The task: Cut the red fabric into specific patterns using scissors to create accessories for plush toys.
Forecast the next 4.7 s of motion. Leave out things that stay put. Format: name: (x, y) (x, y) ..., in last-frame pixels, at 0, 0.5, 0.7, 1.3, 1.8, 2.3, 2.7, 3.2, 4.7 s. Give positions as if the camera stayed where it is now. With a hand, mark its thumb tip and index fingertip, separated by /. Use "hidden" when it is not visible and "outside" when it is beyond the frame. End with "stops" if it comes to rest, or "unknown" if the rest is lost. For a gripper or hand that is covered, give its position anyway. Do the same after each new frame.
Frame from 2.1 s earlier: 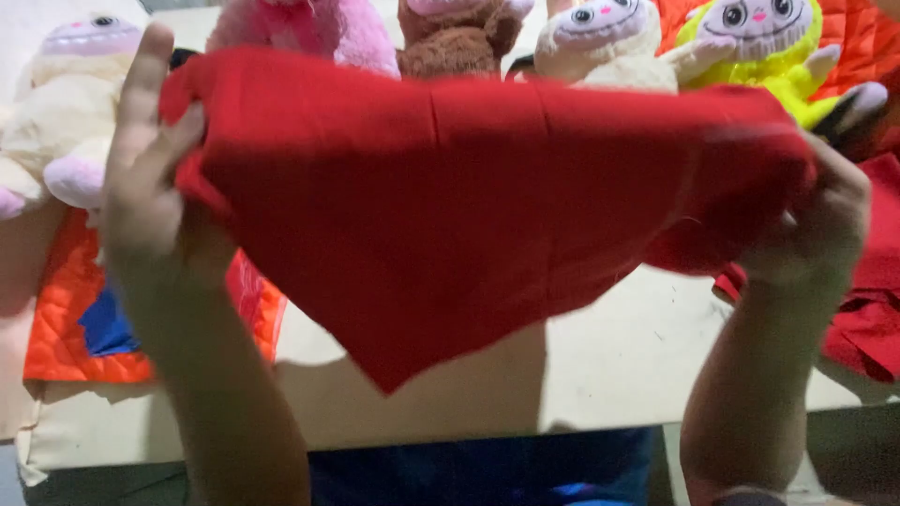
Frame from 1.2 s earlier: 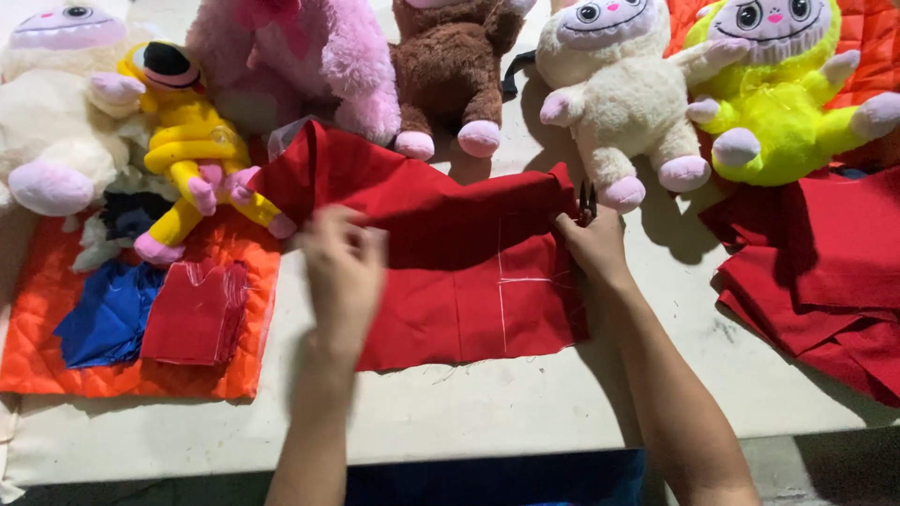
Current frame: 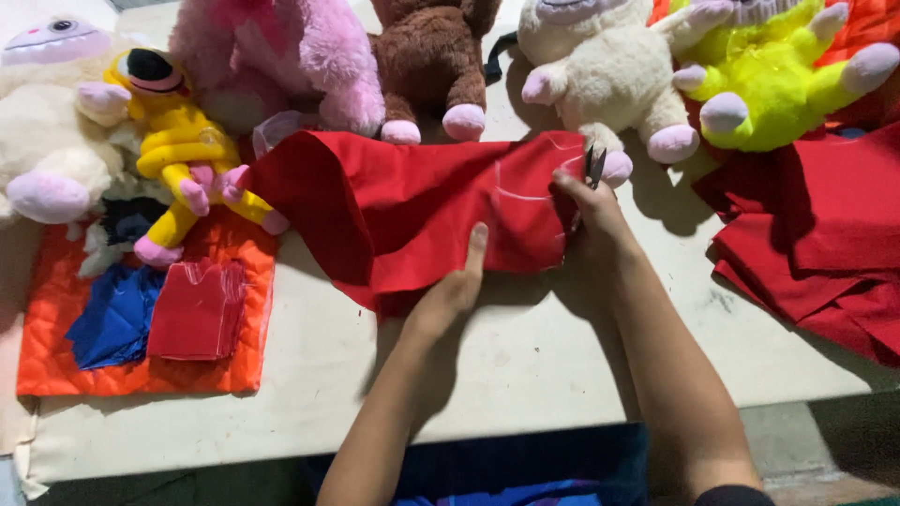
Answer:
red fabric with white pattern markings: (422, 211) (421, 192) (412, 200) (414, 197) (411, 196) (409, 208) (414, 206) (418, 200) (409, 193)
small black scissors (thread snips): (593, 169) (585, 185) (594, 192) (584, 181) (531, 222) (556, 221) (597, 205) (601, 208) (526, 213)
left hand: (482, 210)/(466, 231) (483, 238)/(492, 206) (434, 197)/(463, 191) (506, 198)/(485, 179) (471, 208)/(454, 205) (459, 213)/(459, 212) (455, 193)/(471, 184) (489, 200)/(459, 188) (463, 197)/(469, 188)
right hand: (539, 163)/(552, 178) (547, 161)/(556, 175) (557, 168)/(559, 165) (561, 165)/(589, 159) (506, 213)/(504, 222) (521, 198)/(525, 217) (562, 192)/(573, 190) (570, 199)/(609, 178) (512, 211)/(508, 233)

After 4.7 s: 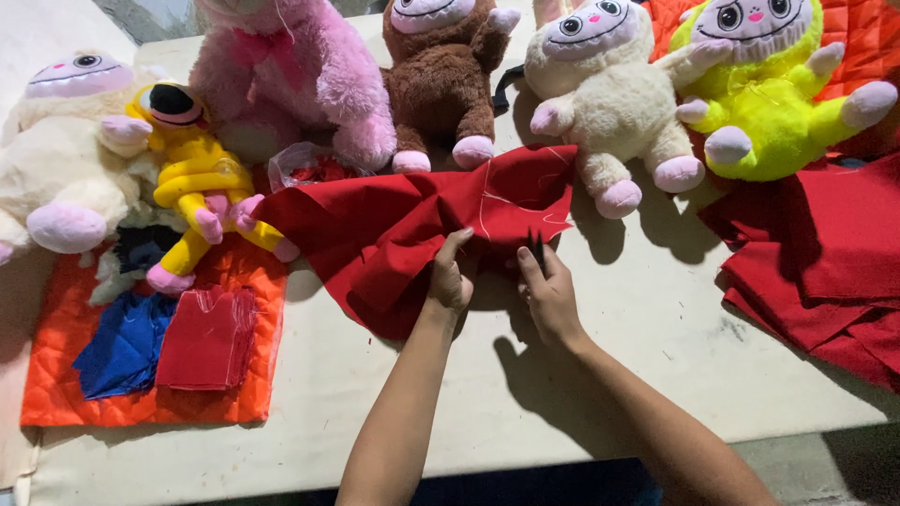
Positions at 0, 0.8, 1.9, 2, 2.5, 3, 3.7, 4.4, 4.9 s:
red fabric with white pattern markings: (419, 228) (427, 237) stops
small black scissors (thread snips): (536, 250) (608, 205) (589, 261) (585, 260) (642, 243) (520, 279) (527, 283) stops
left hand: (472, 231)/(478, 221) (508, 228)/(483, 216) (511, 224)/(495, 214) (506, 219)/(499, 220) (497, 226)/(499, 216) (498, 218)/(494, 199) (512, 242)/(505, 226) (532, 260)/(534, 262) (525, 256)/(533, 273)
right hand: (523, 248)/(518, 270) (561, 202)/(575, 204) (564, 256)/(572, 236) (558, 253)/(567, 227) (626, 238)/(632, 222) (529, 267)/(503, 272) (538, 271)/(515, 289) stops

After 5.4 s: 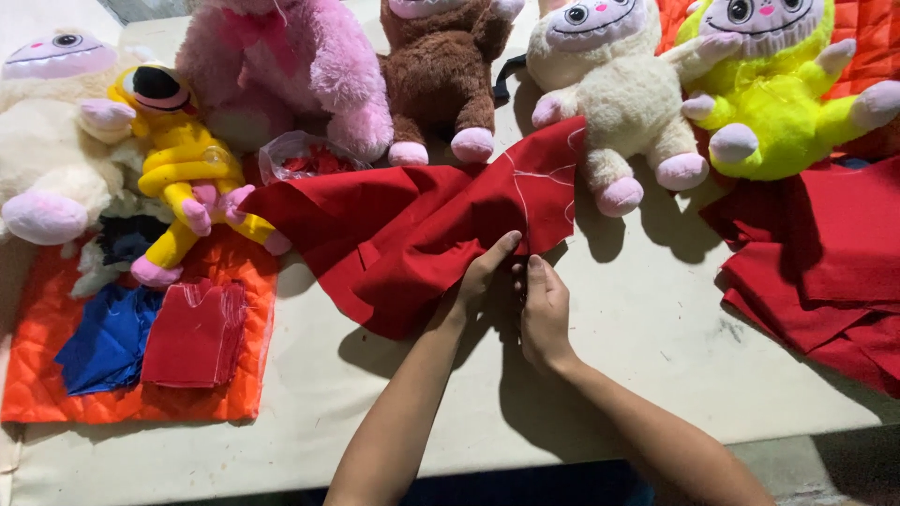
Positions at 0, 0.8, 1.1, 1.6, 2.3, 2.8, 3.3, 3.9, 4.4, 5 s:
left hand: (523, 238)/(528, 256) (524, 247)/(528, 259) (526, 241)/(536, 249) (525, 251)/(534, 256) (534, 246)/(542, 248) (535, 235)/(549, 235) (517, 228)/(546, 239) (506, 231)/(542, 240) (505, 234)/(538, 232) (499, 260)/(531, 252)
right hand: (535, 256)/(510, 276) (535, 255)/(517, 281) (536, 254)/(518, 285) (536, 254)/(523, 286) (540, 253)/(528, 275) (545, 257)/(531, 275) (544, 257)/(530, 274) (547, 252)/(533, 264) stops

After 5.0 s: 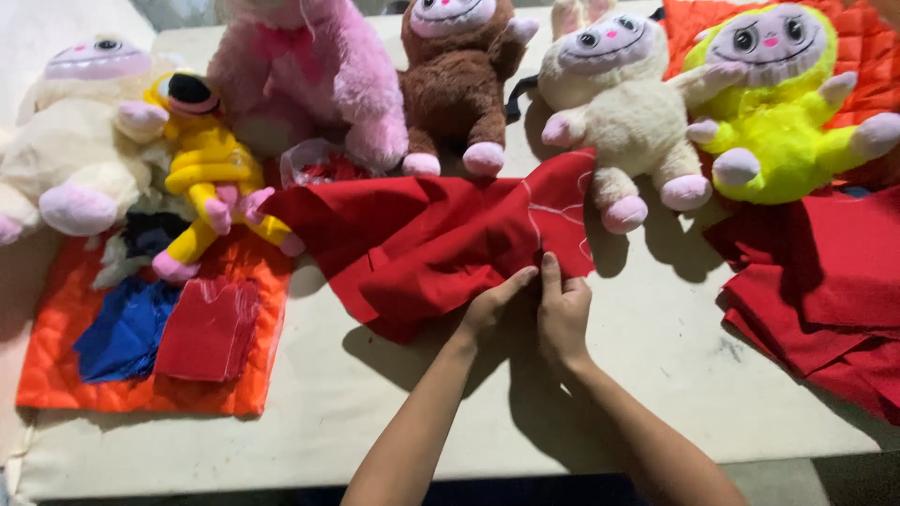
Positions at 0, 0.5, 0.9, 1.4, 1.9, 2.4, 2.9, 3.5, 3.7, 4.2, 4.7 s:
left hand: (509, 269)/(541, 262) (524, 264)/(541, 264) (535, 271)/(520, 263) (524, 267)/(511, 256) (524, 268)/(514, 266) (523, 272)/(510, 268) (524, 267)/(510, 268) (520, 273)/(509, 269) (521, 273)/(511, 276) (520, 270)/(512, 279) (516, 275)/(509, 284)
right hand: (555, 265)/(542, 272) (553, 266)/(542, 287) (551, 267)/(544, 289) (550, 266)/(538, 285) (547, 260)/(537, 280) (553, 251)/(543, 277) (549, 240)/(541, 268) (545, 235)/(537, 259) (545, 236)/(540, 251) stops

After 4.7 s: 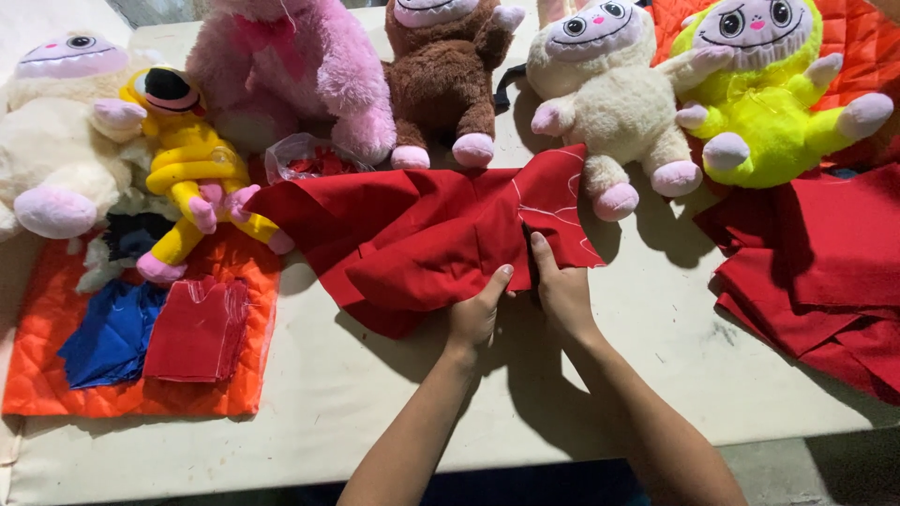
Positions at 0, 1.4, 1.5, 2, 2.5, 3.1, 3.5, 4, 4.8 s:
small black scissors (thread snips): (529, 245) (534, 249) (531, 251) (523, 259) (526, 259) (547, 278) (581, 231) (571, 232) (530, 265)
left hand: (509, 268)/(501, 278) (518, 279)/(507, 295) (505, 273)/(501, 289) (499, 270)/(493, 280) (505, 279)/(493, 274) (433, 213)/(457, 208) (461, 238)/(452, 255) (378, 230)/(456, 211) (464, 221)/(475, 211)
right hand: (537, 229)/(534, 241) (545, 254)/(541, 255) (541, 245)/(538, 246) (526, 254)/(528, 262) (537, 256)/(519, 270) (541, 283)/(535, 284) (554, 224)/(568, 221) (534, 227)/(549, 246) (527, 251)/(522, 254)

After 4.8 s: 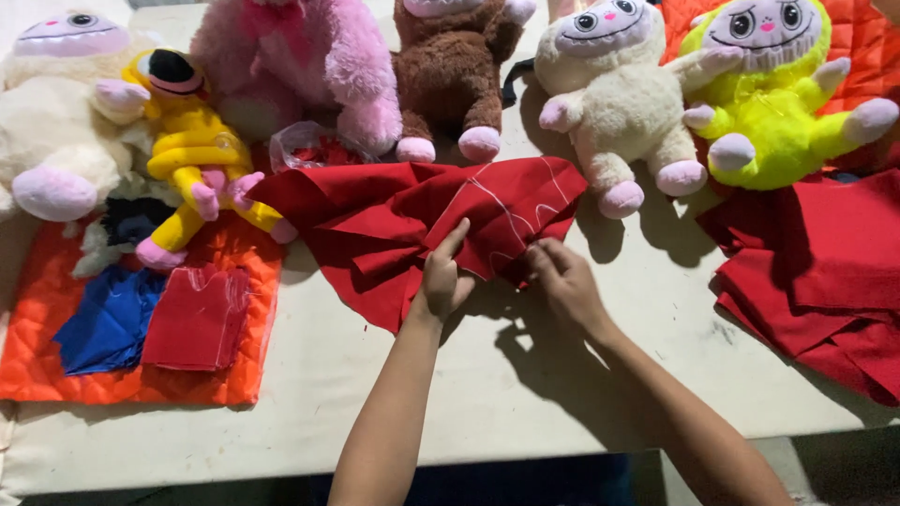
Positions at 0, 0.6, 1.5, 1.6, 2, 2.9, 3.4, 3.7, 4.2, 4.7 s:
small black scissors (thread snips): (534, 263) (529, 271) (523, 263) (513, 256) (507, 230) (510, 234) (508, 231) stops
left hand: (469, 217)/(480, 207) (456, 215)/(465, 198) (507, 243)/(492, 224) (504, 241)/(489, 226) (488, 203)/(473, 192) (499, 214)/(476, 193) (500, 212)/(478, 191) (500, 214)/(475, 192) (501, 207)/(488, 201) (502, 213)/(491, 210)
right hand: (532, 249)/(526, 252) (535, 257)/(521, 279) (527, 248)/(514, 273) (519, 243)/(510, 265) (514, 217)/(504, 244) (518, 220)/(509, 250) (518, 219)/(506, 246) (517, 225)/(503, 244) (517, 228)/(502, 237) (516, 219)/(502, 229)

